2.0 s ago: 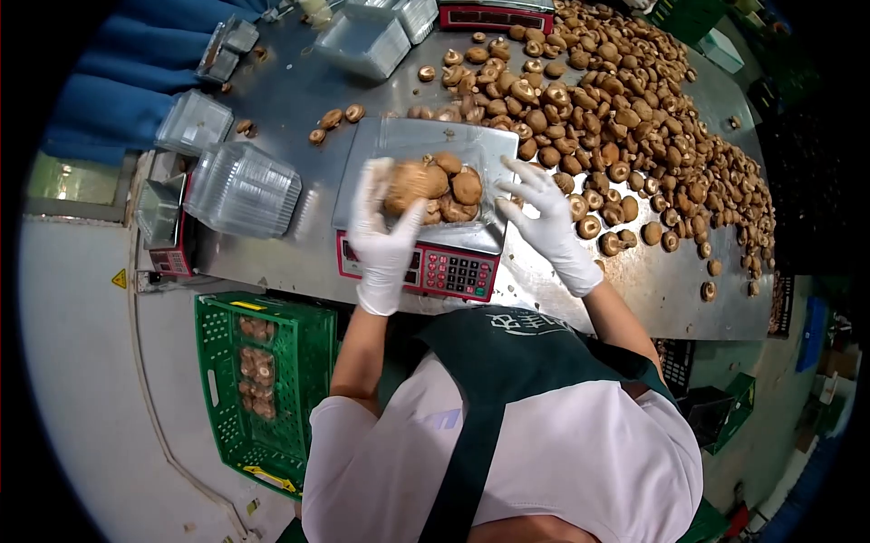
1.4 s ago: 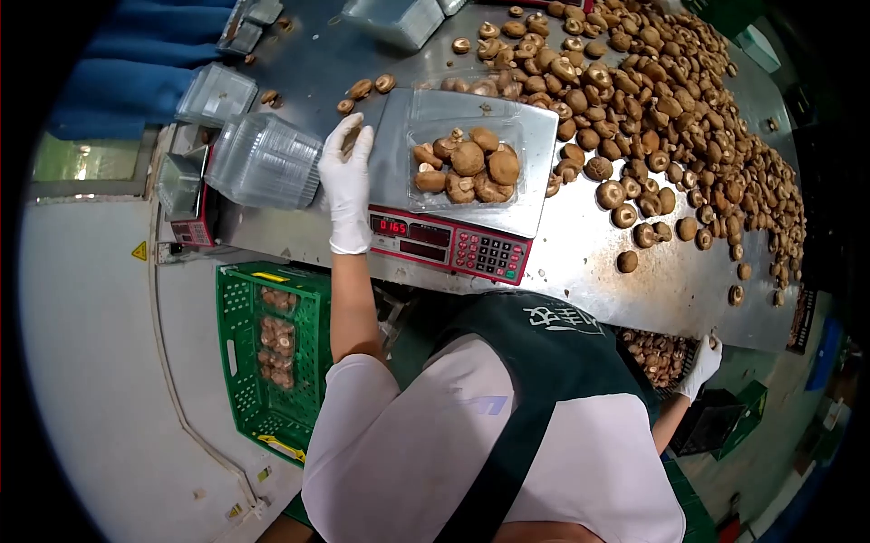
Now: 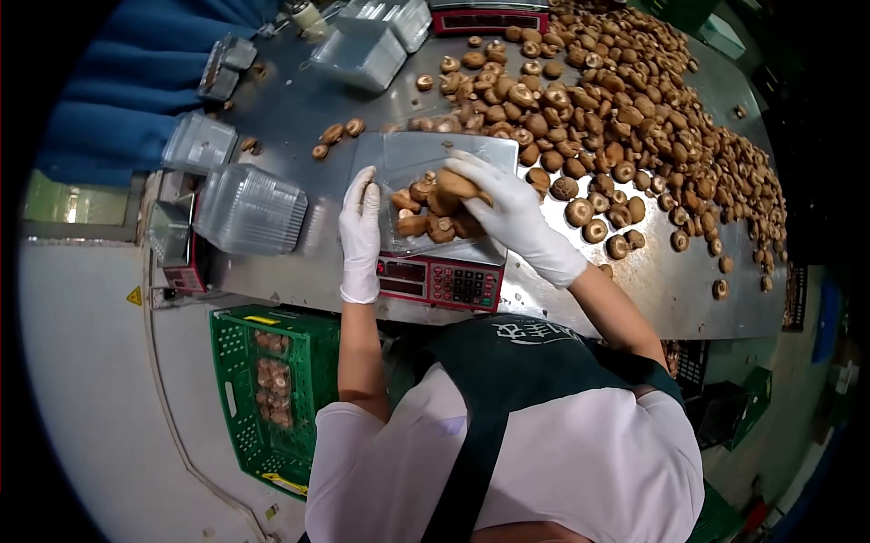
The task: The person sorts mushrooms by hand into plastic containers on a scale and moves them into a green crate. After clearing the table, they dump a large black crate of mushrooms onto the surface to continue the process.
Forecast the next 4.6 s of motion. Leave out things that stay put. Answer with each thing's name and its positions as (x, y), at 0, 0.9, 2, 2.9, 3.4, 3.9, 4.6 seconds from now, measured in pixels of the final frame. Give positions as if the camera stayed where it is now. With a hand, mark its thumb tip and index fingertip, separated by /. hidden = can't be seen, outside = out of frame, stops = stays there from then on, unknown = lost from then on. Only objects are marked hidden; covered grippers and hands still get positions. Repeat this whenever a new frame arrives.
clear plastic clamshell container: (432, 209) (432, 209) (430, 203) (442, 205) (450, 203) (458, 209) (360, 337)
brown mushroom: (459, 183) (437, 201) (437, 201) (437, 201) hidden hidden hidden
large brown mushroom: hidden (565, 216) (421, 227) (420, 226) (420, 228) hidden hidden
left hand: (374, 184)/(371, 171) (361, 148)/(359, 140) (397, 198)/(393, 172) (352, 117)/(363, 112) (406, 248)/(407, 242) (420, 270)/(412, 257) (343, 383)/(323, 341)
right hand: (467, 202)/(453, 165) (532, 187)/(531, 166) (431, 233)/(403, 203) (552, 171)/(547, 155) (508, 224)/(511, 225) (523, 238)/(525, 225) (407, 336)/(399, 326)

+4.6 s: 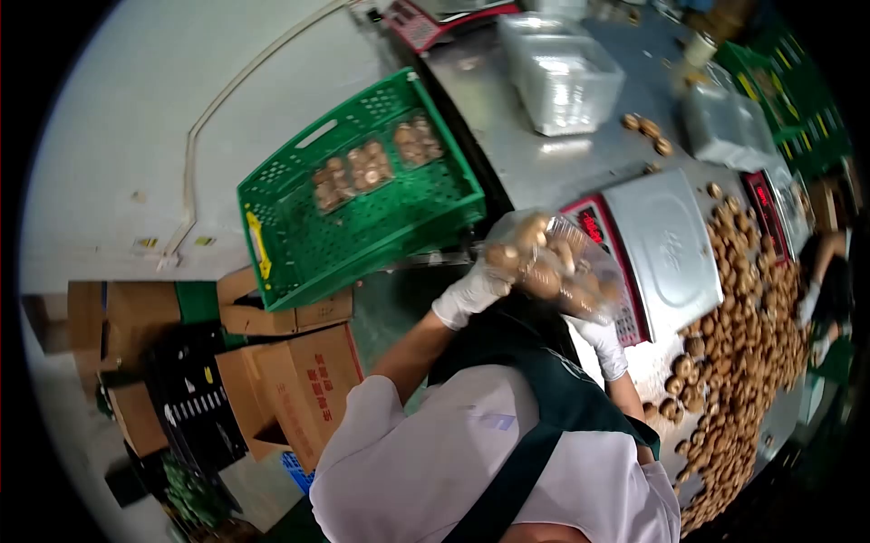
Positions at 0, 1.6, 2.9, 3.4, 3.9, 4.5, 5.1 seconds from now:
left hand: (520, 279)/(522, 225) (570, 240)/(584, 220) outside outside (670, 532)/(678, 523) outside outside
right hand: (565, 302)/(564, 287) (441, 496)/(441, 496) outside outside outside outside outside

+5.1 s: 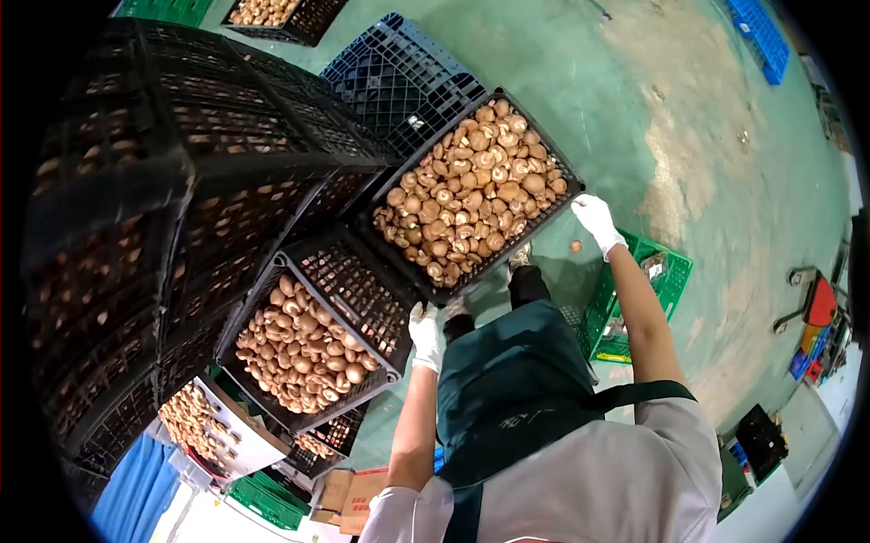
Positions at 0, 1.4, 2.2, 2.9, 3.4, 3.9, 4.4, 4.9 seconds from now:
large black plastic crate: (472, 193) (505, 229) (487, 334) (451, 483) (379, 533) (336, 539) (295, 531) (256, 518)
left hand: (434, 307)/(422, 301) (427, 251)/(424, 256) unknown
right hand: (571, 204)/(575, 202) (590, 204)/(590, 210) unknown

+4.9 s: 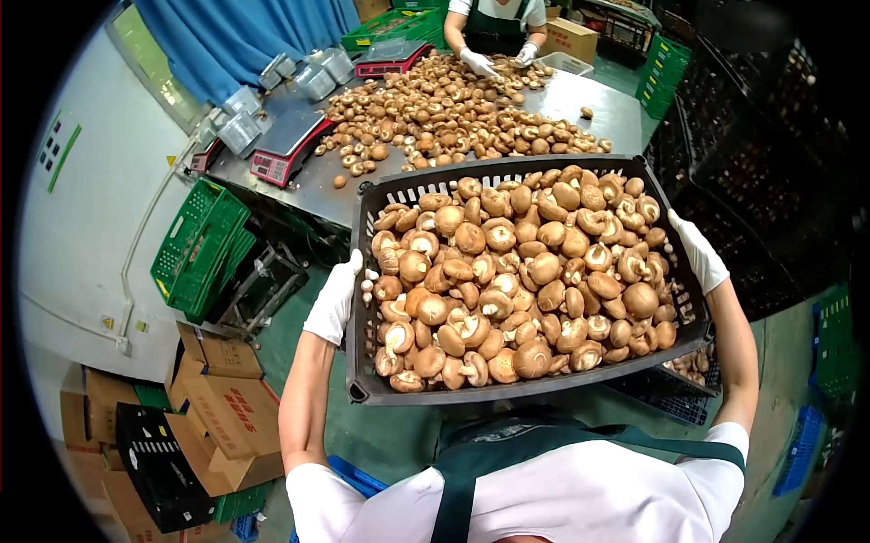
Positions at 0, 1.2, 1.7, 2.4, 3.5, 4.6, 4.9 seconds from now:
large black plastic crate: (523, 280) (471, 285) (466, 277) (433, 177) (441, 138) (408, 68) (430, 82)
left hand: (358, 249)/(372, 275) (345, 284)/(356, 292) (340, 275)/(347, 246) (359, 186)/(362, 176) (370, 190)/(376, 189) (357, 121)/(374, 126) (363, 117)/(372, 120)
right hand: (672, 213)/(649, 218) (489, 372)/(476, 366) (493, 390)/(483, 383) (450, 302)/(441, 323) (384, 151)/(427, 147) (460, 44)/(470, 39) (576, 73)/(584, 81)

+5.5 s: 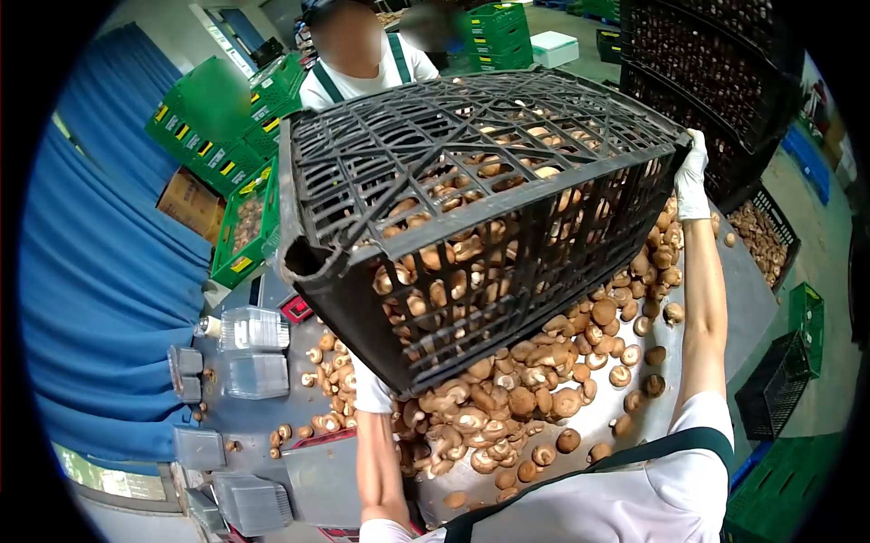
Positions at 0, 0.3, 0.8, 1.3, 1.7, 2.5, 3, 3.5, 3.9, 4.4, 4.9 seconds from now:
large black plastic crate: (483, 217) (515, 193) (563, 188) (556, 207) (599, 230) (607, 206) (642, 198) (728, 218) (790, 280) (764, 349) (764, 349)
left hand: (356, 327)/(373, 322) (363, 286)/(377, 282) (411, 281)/(421, 278) (421, 320)/(431, 318) (436, 322)/(445, 321) (510, 242)/(513, 244) (537, 206)/(539, 205) (781, 207)/(759, 202) unknown
right hand: (692, 127)/(683, 128) (732, 154)/(726, 154) (785, 218)/(781, 218) (826, 300)/(820, 295) unknown

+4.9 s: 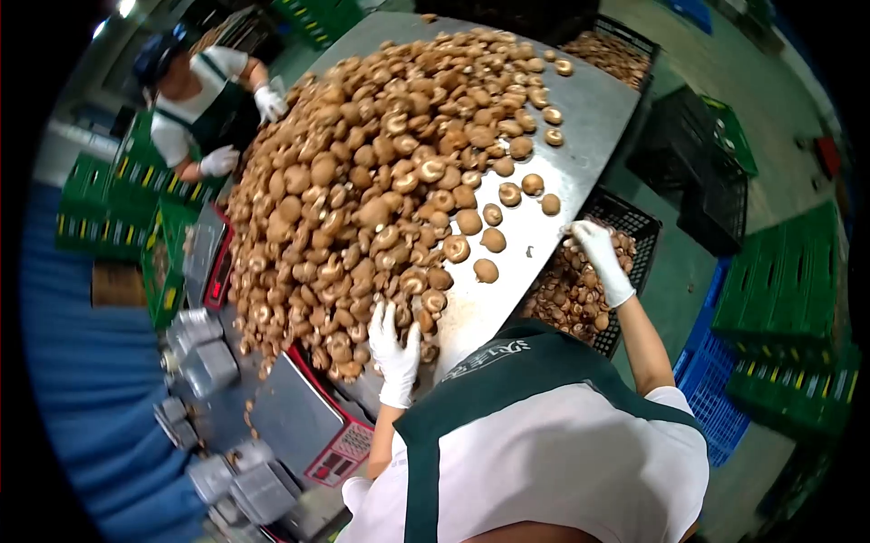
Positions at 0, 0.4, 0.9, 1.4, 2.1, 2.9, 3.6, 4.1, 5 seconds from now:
clear plastic clamshell container: hidden hidden hidden (245, 495) (267, 488) (278, 423) (281, 431) stops
handful of brown mushrooms: hidden hidden hidden hidden (373, 367) (373, 367) (405, 348) (404, 370) (414, 376)
left hand: (415, 326)/(391, 304) (440, 375)/(392, 356) (401, 331)/(383, 308) (379, 365)/(361, 347) (249, 485)/(248, 487) (311, 442)/(298, 435) (421, 370)/(400, 337) (389, 396)/(364, 379) (416, 383)/(390, 352)
right hand: (572, 226)/(564, 229) (484, 303)/(481, 259) (436, 327)/(422, 287) (430, 331)/(417, 304) (435, 325)/(426, 302) (377, 348)/(373, 333) (437, 340)/(426, 311) (428, 326)/(417, 309) (420, 366)/(410, 356)

